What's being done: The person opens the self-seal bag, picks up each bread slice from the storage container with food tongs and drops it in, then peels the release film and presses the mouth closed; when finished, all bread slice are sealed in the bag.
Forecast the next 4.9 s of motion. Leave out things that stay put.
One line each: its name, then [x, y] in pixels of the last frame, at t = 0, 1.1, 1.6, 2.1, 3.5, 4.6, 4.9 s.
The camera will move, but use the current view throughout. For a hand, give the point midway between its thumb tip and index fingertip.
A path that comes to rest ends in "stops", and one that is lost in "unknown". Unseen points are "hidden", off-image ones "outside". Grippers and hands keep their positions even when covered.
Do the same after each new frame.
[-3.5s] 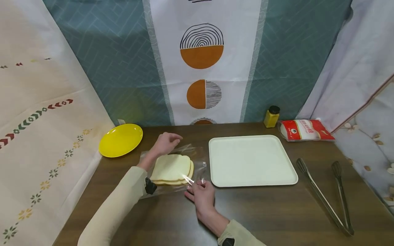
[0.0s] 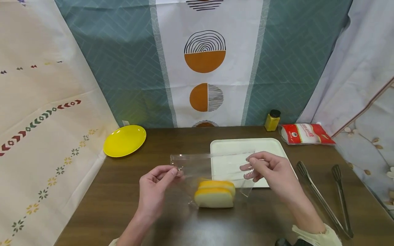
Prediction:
clear self-seal bag with bread slices: [214, 182] [219, 185] [222, 185] [223, 186] [219, 185] stops
thin translucent release film strip: hidden hidden hidden hidden [199, 155] [273, 137] [292, 136]
left hand: [176, 170] [180, 176] [182, 173] [183, 174] [182, 172] [181, 169] [181, 168]
right hand: [246, 161] [191, 169] [179, 169] [180, 170] [198, 147] [307, 119] [333, 119]

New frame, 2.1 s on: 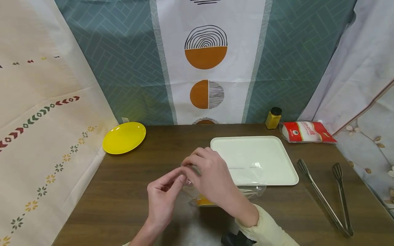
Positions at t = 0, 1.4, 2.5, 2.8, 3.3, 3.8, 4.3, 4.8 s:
clear self-seal bag with bread slices: [224, 185] [219, 184] [219, 182] stops
thin translucent release film strip: hidden [201, 156] [280, 139] [298, 137] [320, 157] [308, 197] [315, 208] [316, 206]
left hand: [183, 173] [182, 171] [181, 168] stops
right hand: [180, 169] [199, 145] [310, 118] [336, 119] [344, 128] [314, 166] [309, 174] [290, 167]

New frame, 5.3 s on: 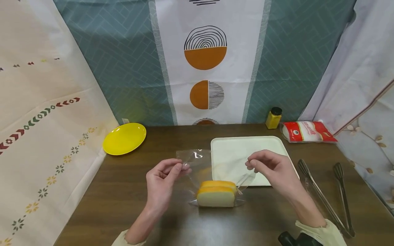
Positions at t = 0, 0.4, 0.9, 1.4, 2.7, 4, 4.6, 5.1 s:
right hand: [248, 161] [253, 158] [254, 158] [254, 163] [256, 167] [252, 169] [255, 163] [247, 161]

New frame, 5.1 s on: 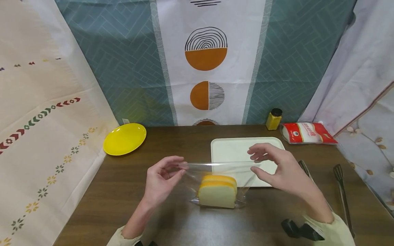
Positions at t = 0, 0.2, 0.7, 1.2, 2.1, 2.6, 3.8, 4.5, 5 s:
clear self-seal bag with bread slices: [217, 184] [218, 185] [217, 186] [218, 186] [218, 186] [218, 186] [219, 185] [202, 191] hidden
left hand: [182, 167] [183, 168] [183, 167] [183, 167] [183, 167] [182, 167] [178, 168] [157, 173] unknown
right hand: [247, 161] [224, 161] [192, 173] [193, 173] [219, 172] [229, 172] [252, 173] [236, 180] unknown

